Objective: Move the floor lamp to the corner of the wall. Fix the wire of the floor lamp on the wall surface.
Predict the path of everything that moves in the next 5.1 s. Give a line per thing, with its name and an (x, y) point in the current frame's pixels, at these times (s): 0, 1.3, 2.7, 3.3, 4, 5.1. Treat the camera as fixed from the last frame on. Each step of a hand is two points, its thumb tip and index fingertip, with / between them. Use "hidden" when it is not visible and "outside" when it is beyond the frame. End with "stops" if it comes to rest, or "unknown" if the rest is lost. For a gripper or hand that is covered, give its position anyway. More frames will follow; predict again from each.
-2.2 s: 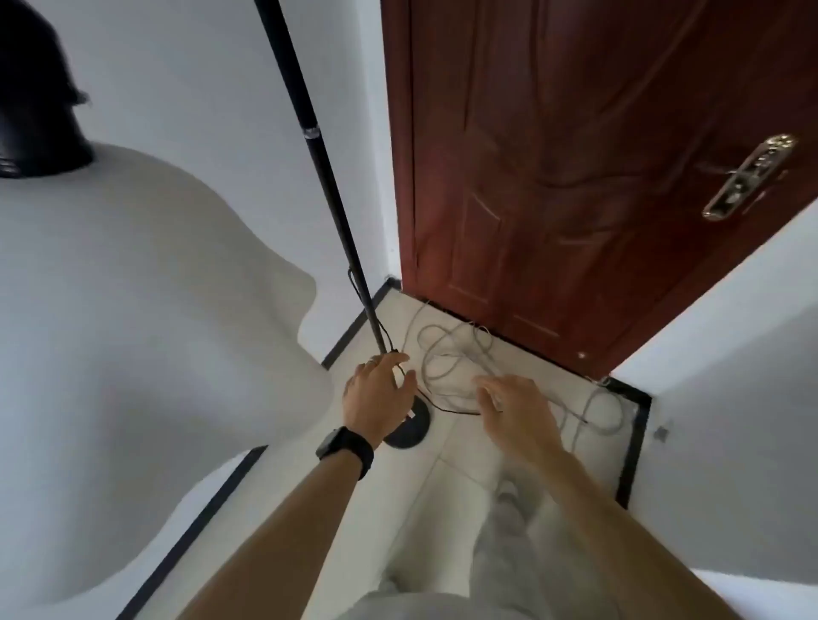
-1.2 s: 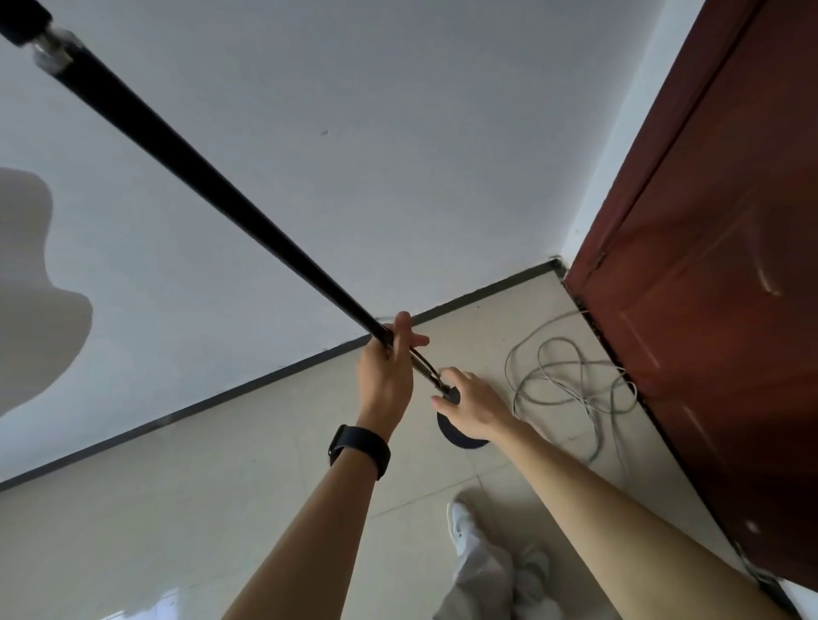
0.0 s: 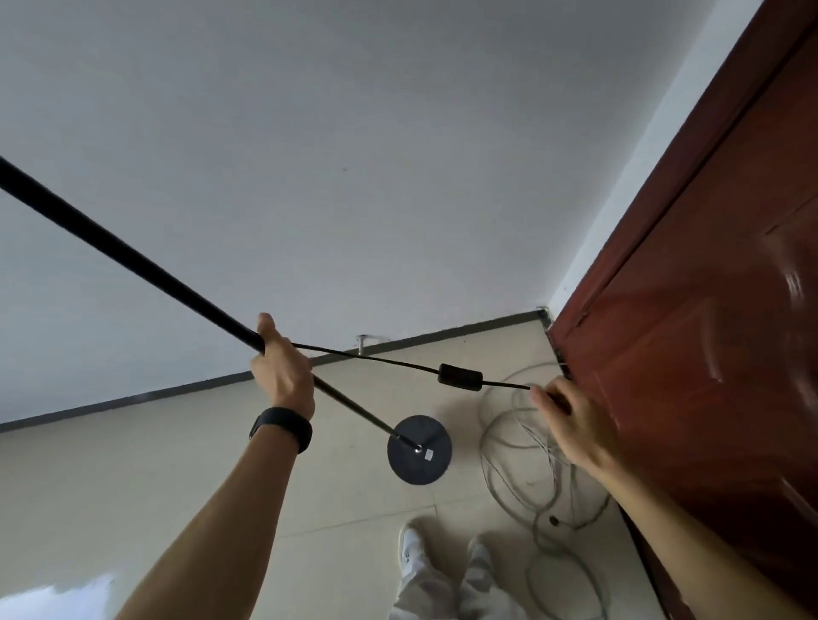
black floor lamp with white shade: (230, 326) hidden outside outside outside outside
black power cord with inline switch: (505, 385) outside outside outside outside outside
left hand: (266, 318)/(281, 354) outside outside outside outside outside
right hand: (535, 389)/(547, 414) outside outside outside outside outside

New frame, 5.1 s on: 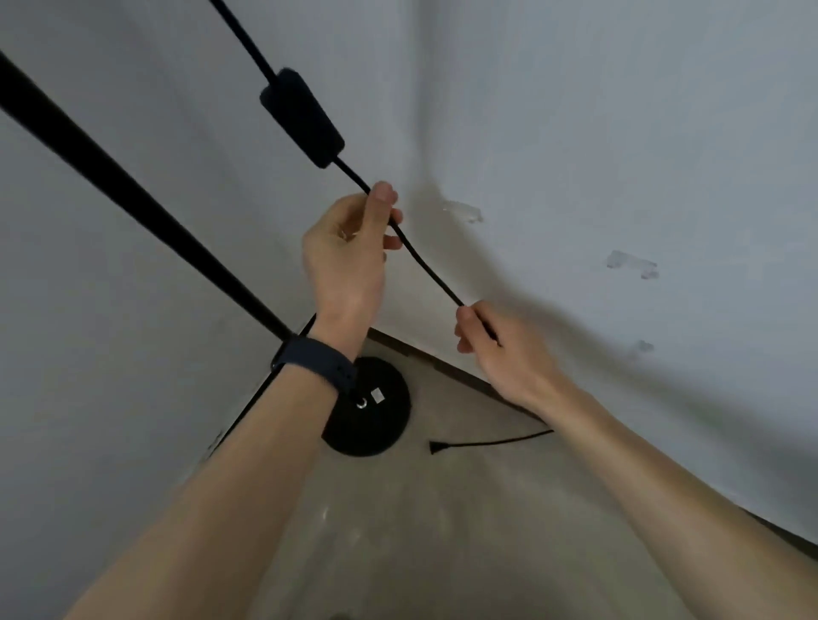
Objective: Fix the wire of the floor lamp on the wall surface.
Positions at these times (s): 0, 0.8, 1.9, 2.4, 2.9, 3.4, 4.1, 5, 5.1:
black power cord with inline switch: (422, 262) (428, 217) (488, 232) (521, 265) (529, 252) (545, 253) (551, 243) (625, 245) (623, 241)
left hand: (380, 184)/(395, 198) (375, 189)/(390, 194) (496, 248)/(513, 265) (540, 254)/(561, 275) (547, 240)/(536, 250) (581, 249)/(585, 265) (576, 242)/(584, 259) (637, 333)/(616, 333) (624, 345)/(606, 343)
right hand: (463, 308)/(457, 338) (495, 255)/(494, 272) (561, 326)/(542, 353) (649, 340)/(637, 349) (698, 309)/(696, 318) (689, 290)/(691, 288) (717, 294)/(719, 324) (639, 376)/(627, 414) (651, 378)/(638, 415)

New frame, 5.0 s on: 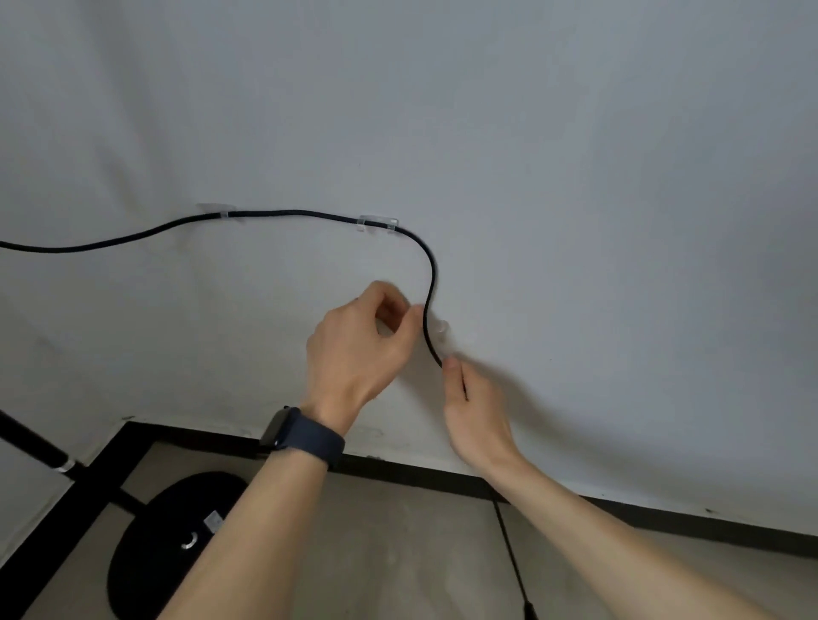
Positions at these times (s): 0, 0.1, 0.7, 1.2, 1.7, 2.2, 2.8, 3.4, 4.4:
black power cord with inline switch: (383, 225) (384, 225) (385, 222) (388, 218) (402, 207) (453, 231) (461, 298) (479, 310) (470, 261)
left hand: (419, 302)/(407, 311) (418, 322)/(408, 331) (435, 316)/(426, 333) (378, 430)/(389, 415) (372, 472)/(372, 489) (382, 467)/(384, 470) (353, 460)/(355, 464) (355, 441)/(350, 444) (347, 419)/(348, 433)
right hand: (448, 358)/(448, 398) (459, 356)/(457, 395) (472, 369)/(459, 396) (430, 377)/(411, 394) (424, 375)/(403, 389) (391, 444)/(386, 460) (393, 442)/(386, 453) (389, 430)/(382, 439) (409, 433)/(406, 454)

